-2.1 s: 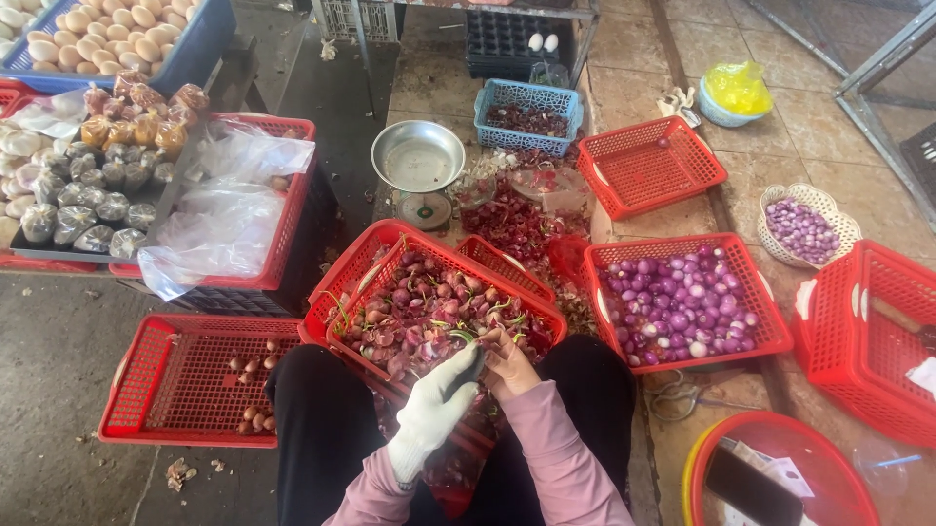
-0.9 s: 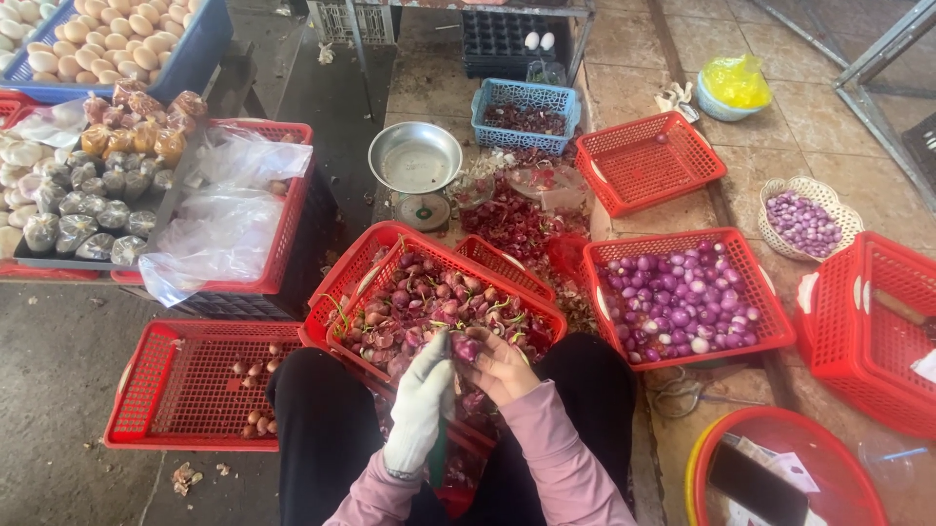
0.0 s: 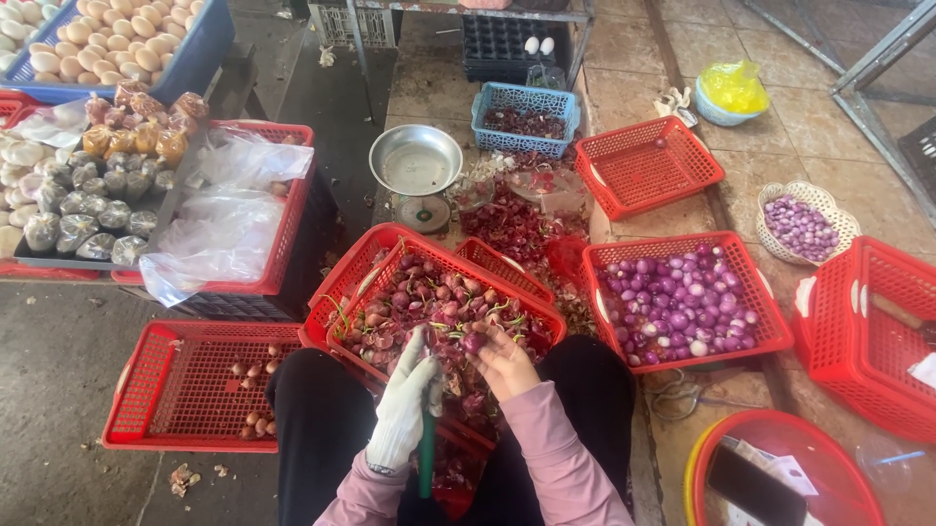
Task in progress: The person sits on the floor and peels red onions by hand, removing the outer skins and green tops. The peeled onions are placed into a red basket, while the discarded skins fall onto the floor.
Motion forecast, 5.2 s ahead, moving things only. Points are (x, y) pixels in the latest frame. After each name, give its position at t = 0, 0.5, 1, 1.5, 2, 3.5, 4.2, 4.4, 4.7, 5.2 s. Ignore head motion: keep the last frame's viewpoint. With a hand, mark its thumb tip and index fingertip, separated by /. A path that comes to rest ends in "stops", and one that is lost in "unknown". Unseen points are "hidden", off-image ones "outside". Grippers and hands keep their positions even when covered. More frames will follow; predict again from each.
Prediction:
green-handled knife: (427, 412) (424, 411) (431, 414) (439, 408) (444, 405) (448, 405) (437, 415) (430, 415) (435, 418) (439, 409)
small red onion with green sprout: hidden hidden (482, 323) (472, 337) (474, 342) (473, 344) (465, 345) (465, 342) (471, 345) (470, 350)
left hand: (433, 359)/(424, 328) (431, 367)/(419, 327) (442, 373)/(432, 330) (468, 374)/(456, 328) (467, 369)/(457, 337) (464, 377)/(455, 334) (451, 366)/(441, 331) (433, 364)/(429, 326) (451, 372)/(456, 334) (458, 374)/(456, 346)
right hand: (477, 349)/(476, 324) (494, 316)/(487, 312) (478, 338)/(482, 318) (470, 336)/(476, 331) (473, 340)/(478, 335) (479, 341)/(478, 330) (472, 348)/(473, 335) (472, 348)/(468, 330) (472, 346)/(471, 329) (461, 364)/(465, 343)

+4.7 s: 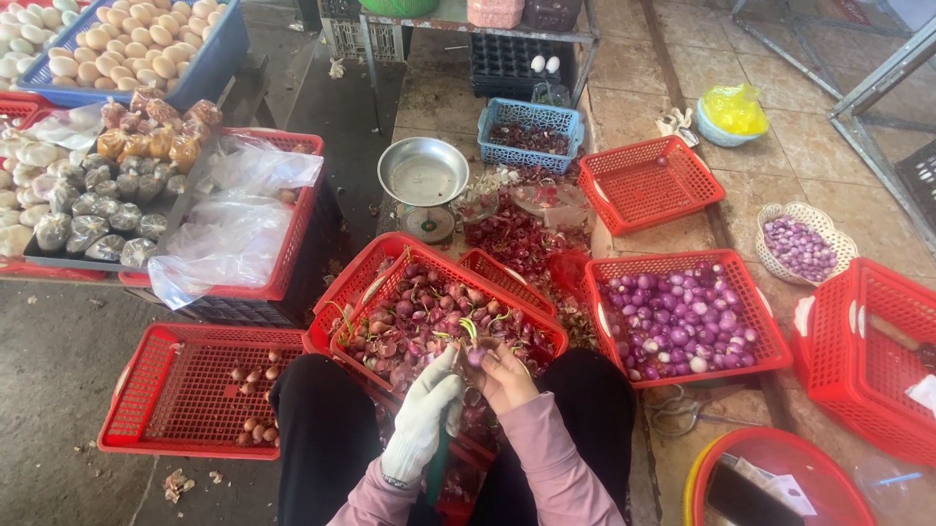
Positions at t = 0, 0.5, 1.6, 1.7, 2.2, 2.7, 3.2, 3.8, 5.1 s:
small red onion with green sprout: hidden hidden hidden hidden (484, 340) (471, 345) (469, 350) stops
left hand: (458, 381)/(464, 344) (464, 383)/(462, 356) (439, 370)/(433, 335) (438, 371)/(434, 335) (453, 377)/(445, 336) (458, 372)/(461, 337) (460, 375)/(458, 336) (442, 362)/(451, 364) (463, 382)/(455, 338)
right hand: (478, 356)/(477, 339) (467, 374)/(471, 353) (504, 344)/(505, 343) (502, 349)/(504, 342) (486, 344)/(483, 331) (471, 352)/(467, 337) (473, 350)/(469, 340) (465, 353)/(463, 343) (466, 353)/(464, 331)

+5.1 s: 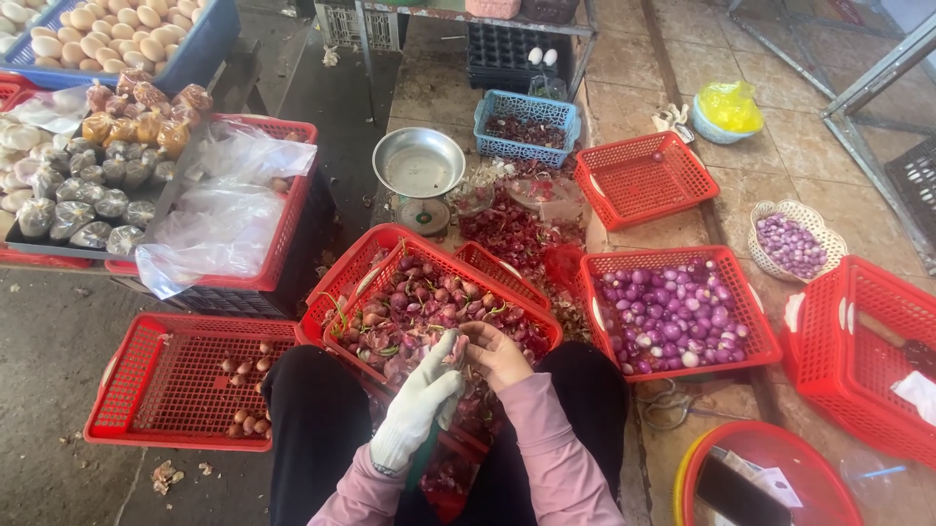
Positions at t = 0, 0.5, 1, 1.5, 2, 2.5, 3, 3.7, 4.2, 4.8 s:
left hand: (460, 376)/(452, 331) (445, 357)/(450, 334) (457, 366)/(451, 346) (456, 367)/(451, 333) (453, 369)/(460, 338) (439, 359)/(447, 334) (445, 362)/(446, 330) (445, 360)/(435, 330) (456, 382)/(446, 329) (453, 375)/(452, 332)

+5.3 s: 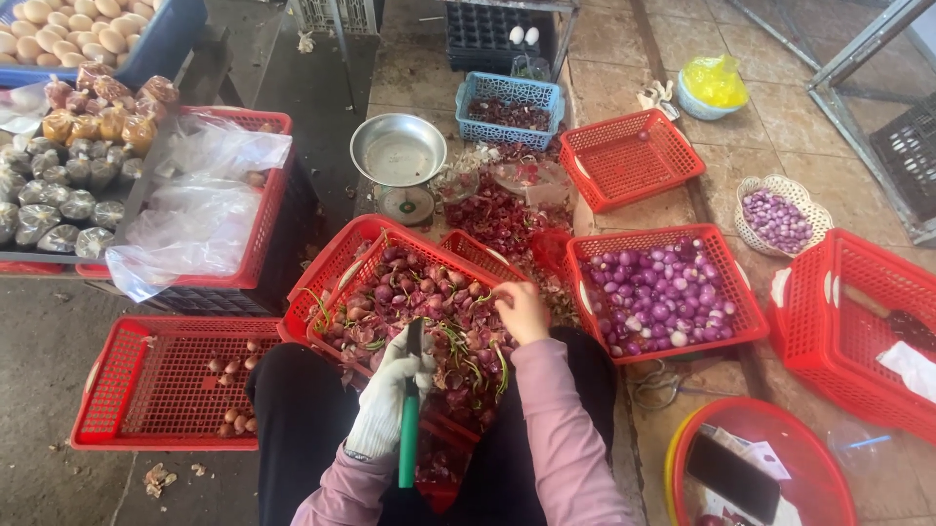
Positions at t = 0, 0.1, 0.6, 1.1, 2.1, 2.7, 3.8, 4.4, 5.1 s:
green-handled knife: (411, 402) (410, 394) (409, 393) (432, 392) (433, 389) (432, 391) (432, 398) (427, 391) (425, 401)
left hand: (421, 366)/(417, 328) (411, 348)/(416, 320) (407, 346)/(417, 351) (456, 362)/(448, 316) (457, 350)/(449, 309) (451, 345)/(451, 326) (445, 340)/(445, 322) (433, 338)/(431, 308) (445, 352)/(439, 307)
right hand: (498, 301)/(492, 291) (490, 302)/(477, 297) (476, 293)/(470, 285) (457, 333)/(456, 313) (466, 321)/(464, 312) (456, 329)/(460, 320) (448, 342)/(451, 323) (459, 325)/(454, 307) (456, 331)/(450, 307)

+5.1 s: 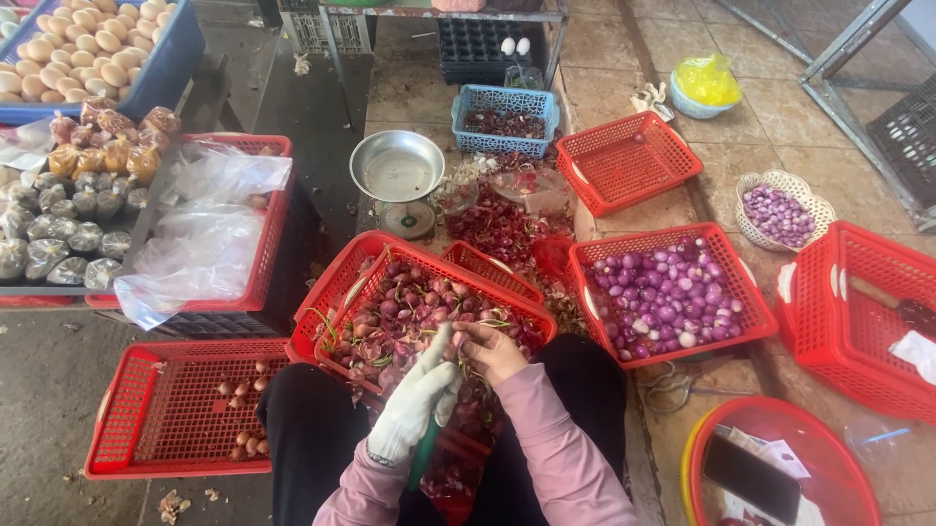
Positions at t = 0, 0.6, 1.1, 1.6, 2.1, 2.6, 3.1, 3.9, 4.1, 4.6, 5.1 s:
green-handled knife: (433, 418) (438, 407) (435, 405) (437, 408) (429, 407) (426, 402) (429, 406) (440, 398) (435, 409) (432, 412) (441, 396)
round red onion: hidden hidden hidden hidden hidden hidden (482, 321) (469, 343) stops
left hand: (451, 367)/(444, 322) (447, 357)/(444, 323) (433, 351)/(421, 324) (443, 352)/(444, 328) (426, 350)/(425, 330) (427, 351)/(418, 325) (429, 354)/(427, 327) (459, 362)/(457, 343) (452, 362)/(456, 345) (452, 366)/(437, 320) (457, 363)/(449, 329)
right hand: (461, 344)/(454, 321) (463, 337)/(455, 323) (461, 341)/(457, 322) (459, 344)/(453, 329) (528, 308)/(521, 295) (482, 312)/(463, 298) (475, 330)/(476, 314) (464, 357)/(462, 329) (462, 346)/(452, 324) (467, 336)/(467, 324) (465, 338)/(466, 323)

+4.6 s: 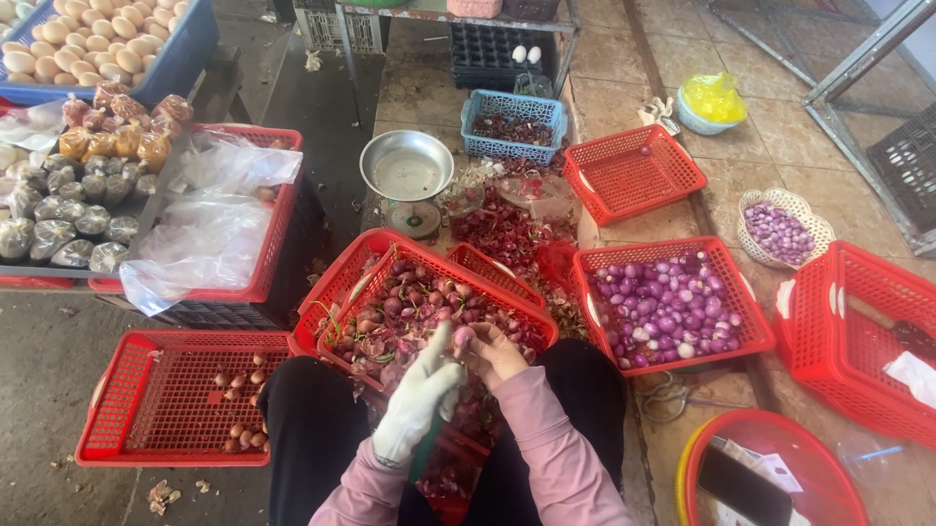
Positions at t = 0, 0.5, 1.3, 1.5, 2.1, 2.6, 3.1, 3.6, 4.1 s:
left hand: (458, 368)/(443, 322) (461, 365)/(454, 331) (441, 351)/(435, 324) (439, 357)/(434, 323) (443, 350)/(444, 343) (448, 357)/(443, 326) (450, 358)/(441, 326) (444, 357)/(435, 324) (434, 353)/(423, 323)
right hand: (471, 339)/(471, 327) (468, 341)/(471, 326) (470, 341)/(470, 327) (473, 337)/(466, 323) (456, 350)/(454, 335) (465, 342)/(457, 326) (466, 342)/(462, 324) stops

